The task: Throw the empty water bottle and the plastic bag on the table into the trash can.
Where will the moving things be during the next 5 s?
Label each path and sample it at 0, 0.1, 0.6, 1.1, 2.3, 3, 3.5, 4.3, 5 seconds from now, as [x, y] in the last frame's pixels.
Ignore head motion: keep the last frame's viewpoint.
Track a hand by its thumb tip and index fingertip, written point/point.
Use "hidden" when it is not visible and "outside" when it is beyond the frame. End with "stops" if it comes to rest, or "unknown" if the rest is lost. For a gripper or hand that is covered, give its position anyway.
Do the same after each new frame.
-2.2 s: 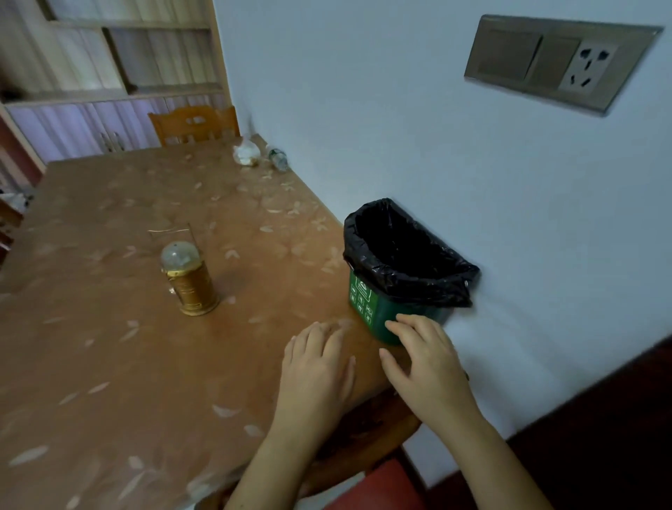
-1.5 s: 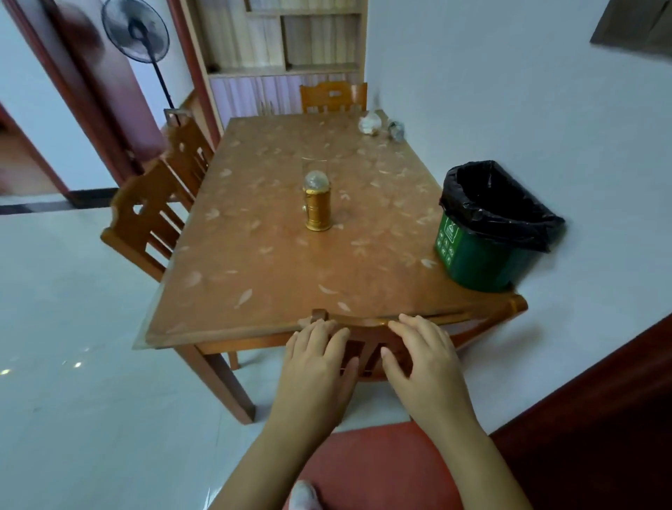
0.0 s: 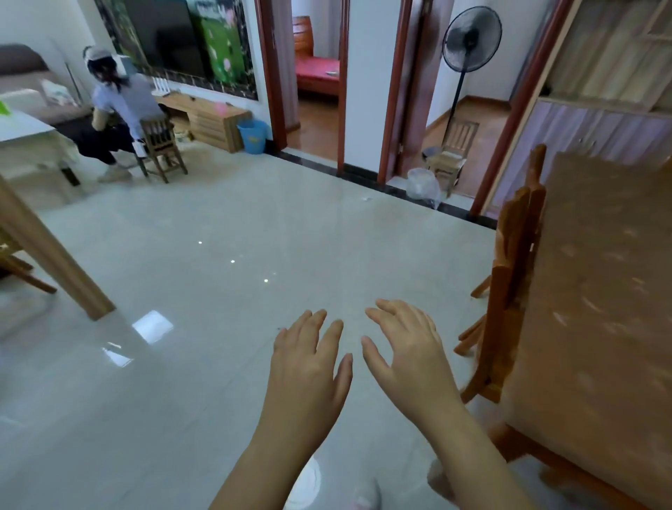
left hand: [344, 353]/[335, 325] [360, 300]/[352, 278] [409, 199]/[404, 192] [414, 131]/[414, 128] [491, 97]/[493, 97] [530, 81]/[532, 83] [590, 77]/[595, 78] outside outside
right hand: [365, 338]/[369, 314] [377, 291]/[381, 272] [429, 203]/[433, 193] [429, 121]/[434, 122] [499, 95]/[503, 103] [542, 83]/[547, 85] [602, 80]/[610, 81] outside outside

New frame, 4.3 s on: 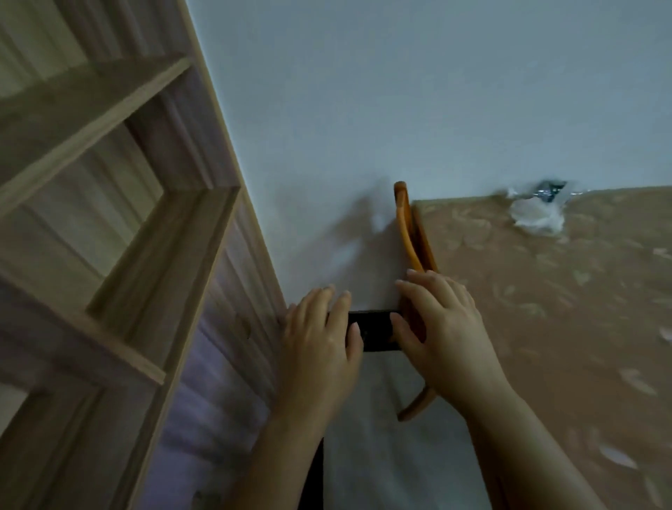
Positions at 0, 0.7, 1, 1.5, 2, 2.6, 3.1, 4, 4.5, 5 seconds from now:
clear plastic water bottle with green label: [547, 190] [547, 190] [547, 190] [547, 190] [547, 190] [547, 190] [546, 193] [535, 183] [541, 191] [564, 265]
crumpled white plastic bag: [537, 216] [537, 216] [537, 216] [537, 216] [537, 216] [537, 216] [527, 217] [498, 207] [487, 209] [481, 255]
left hand: [352, 321]/[342, 296] [396, 176]/[393, 167] [427, 166]/[425, 161] [472, 152]/[475, 155] [486, 186]/[497, 178] [507, 200]/[513, 190] [514, 198]/[515, 193] [500, 179]/[498, 173] [492, 178]/[493, 170] [511, 229]/[511, 220]
right hand: [394, 315]/[400, 285] [429, 181]/[435, 166] [473, 178]/[485, 164] [518, 179]/[531, 171] [515, 197]/[532, 187] [524, 216]/[537, 209] [524, 223]/[530, 217] [514, 209]/[519, 204] [507, 208]/[513, 204] [507, 256]/[513, 259]

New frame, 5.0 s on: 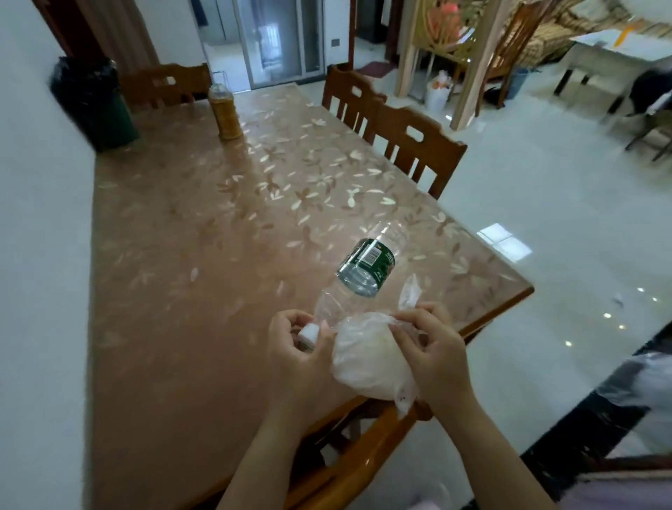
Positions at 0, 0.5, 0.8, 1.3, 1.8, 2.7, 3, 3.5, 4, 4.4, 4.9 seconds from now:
clear plastic water bottle with green label: [362, 273] [610, 231] outside outside outside [518, 62] [464, 42] [413, 33] [380, 16] [335, 20] [284, 19]
crumpled white plastic bag: [373, 355] [622, 305] outside outside outside [543, 82] [484, 59] [431, 46] [396, 26] [352, 28] [299, 29]
left hand: [325, 323]/[315, 323] [592, 259]/[578, 255] [650, 250]/[646, 244] outside [656, 136]/[657, 127] [524, 65]/[526, 58] [467, 46]/[470, 36] [417, 37]/[418, 28] [384, 16]/[385, 9] [338, 21]/[338, 15] [287, 15]/[287, 10]
right hand: [388, 322]/[388, 316] [653, 282]/[657, 272] outside outside outside [550, 68]/[549, 66] [488, 46]/[487, 44] [433, 32]/[432, 30] [397, 13]/[397, 11] [352, 18]/[351, 15] [296, 19]/[296, 17]

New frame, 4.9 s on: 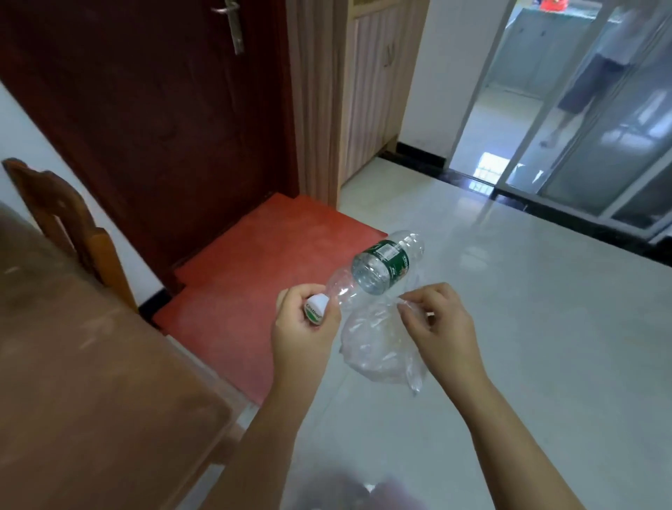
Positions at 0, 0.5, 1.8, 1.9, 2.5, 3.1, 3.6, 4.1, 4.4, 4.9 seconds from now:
clear plastic water bottle with green label: [375, 271] [353, 113] [109, 32] [98, 31] outside outside outside stops
crumpled white plastic bag: [381, 342] [363, 181] [150, 85] [141, 84] [31, 101] outside outside outside outside outside
left hand: [337, 299]/[331, 294] [327, 151]/[322, 146] [104, 77]/[99, 66] [96, 78]/[91, 67] outside outside outside outside outside outside
right hand: [400, 308]/[396, 308] [368, 158]/[365, 151] [139, 71]/[133, 67] [127, 71]/[123, 66] [6, 84]/[0, 79] outside outside outside outside outside

